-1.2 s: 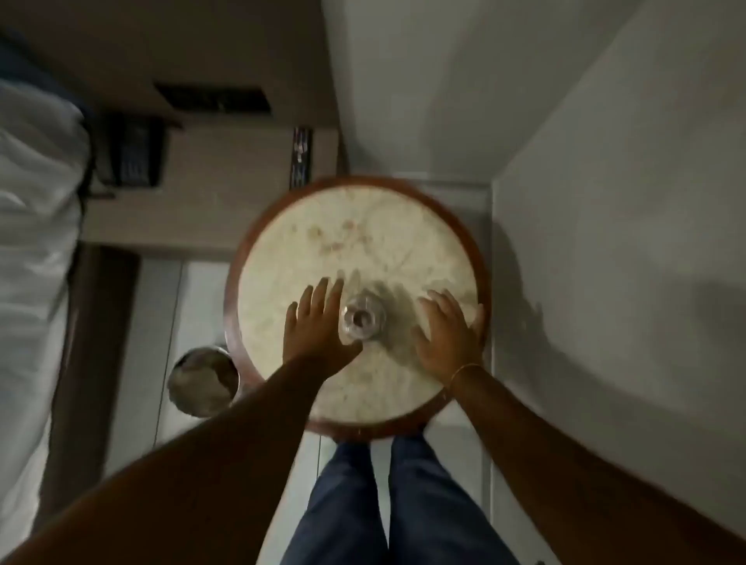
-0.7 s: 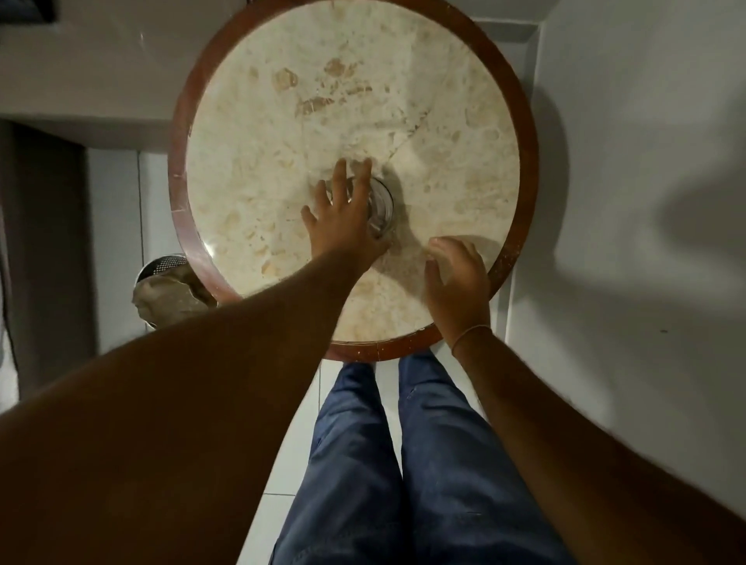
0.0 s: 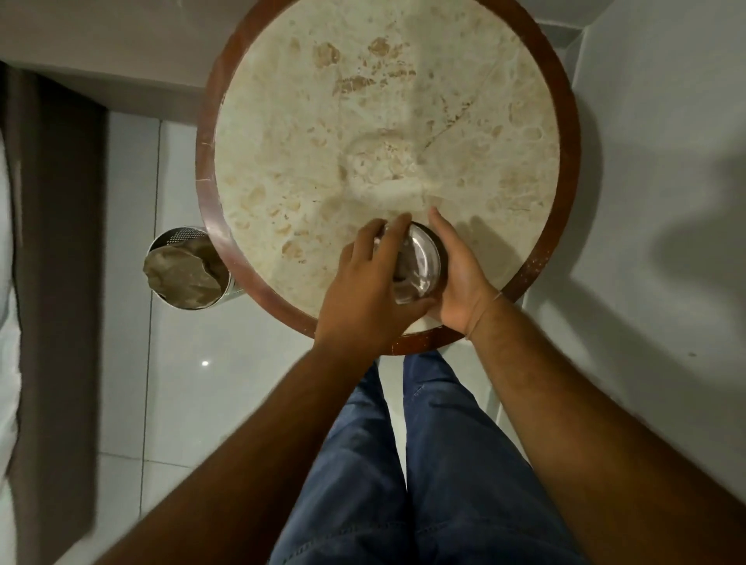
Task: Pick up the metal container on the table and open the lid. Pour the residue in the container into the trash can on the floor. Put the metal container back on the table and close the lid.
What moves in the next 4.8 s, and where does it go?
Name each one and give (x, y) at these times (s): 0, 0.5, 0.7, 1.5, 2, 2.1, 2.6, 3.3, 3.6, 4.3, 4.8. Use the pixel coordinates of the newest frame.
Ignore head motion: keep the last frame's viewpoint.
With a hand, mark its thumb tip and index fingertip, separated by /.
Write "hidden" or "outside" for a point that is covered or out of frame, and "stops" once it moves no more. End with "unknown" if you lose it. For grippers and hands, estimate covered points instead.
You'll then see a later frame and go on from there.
round metal container base: (416, 263) (300, 260) (238, 264) (75, 284) (61, 301) (122, 297) (46, 294) (60, 240) (183, 280) (337, 233) (394, 181)
round metal lid with center hole: (409, 261) (205, 375) (177, 411) (162, 447) (162, 446) (163, 445) (151, 437) (123, 393) (107, 333) (323, 234) (391, 179)
left hand: (437, 299)/(403, 215) (251, 375)/(179, 349) (216, 405)/(155, 389) (183, 425)/(142, 442) (171, 427)/(146, 440) (174, 425)/(150, 437) (153, 423)/(144, 424) (139, 375)/(101, 386) (140, 332)/(86, 303) (363, 261)/(308, 186) (409, 211)/(387, 135)
right hand: (425, 210)/(380, 237) (289, 216)/(262, 241) (217, 218)/(205, 255) (41, 317)/(40, 260) (49, 337)/(13, 288) (108, 324)/(89, 275) (19, 330)/outside (22, 259)/(36, 215) (153, 256)/(170, 258) (328, 202)/(339, 220) (497, 218)/(471, 222)

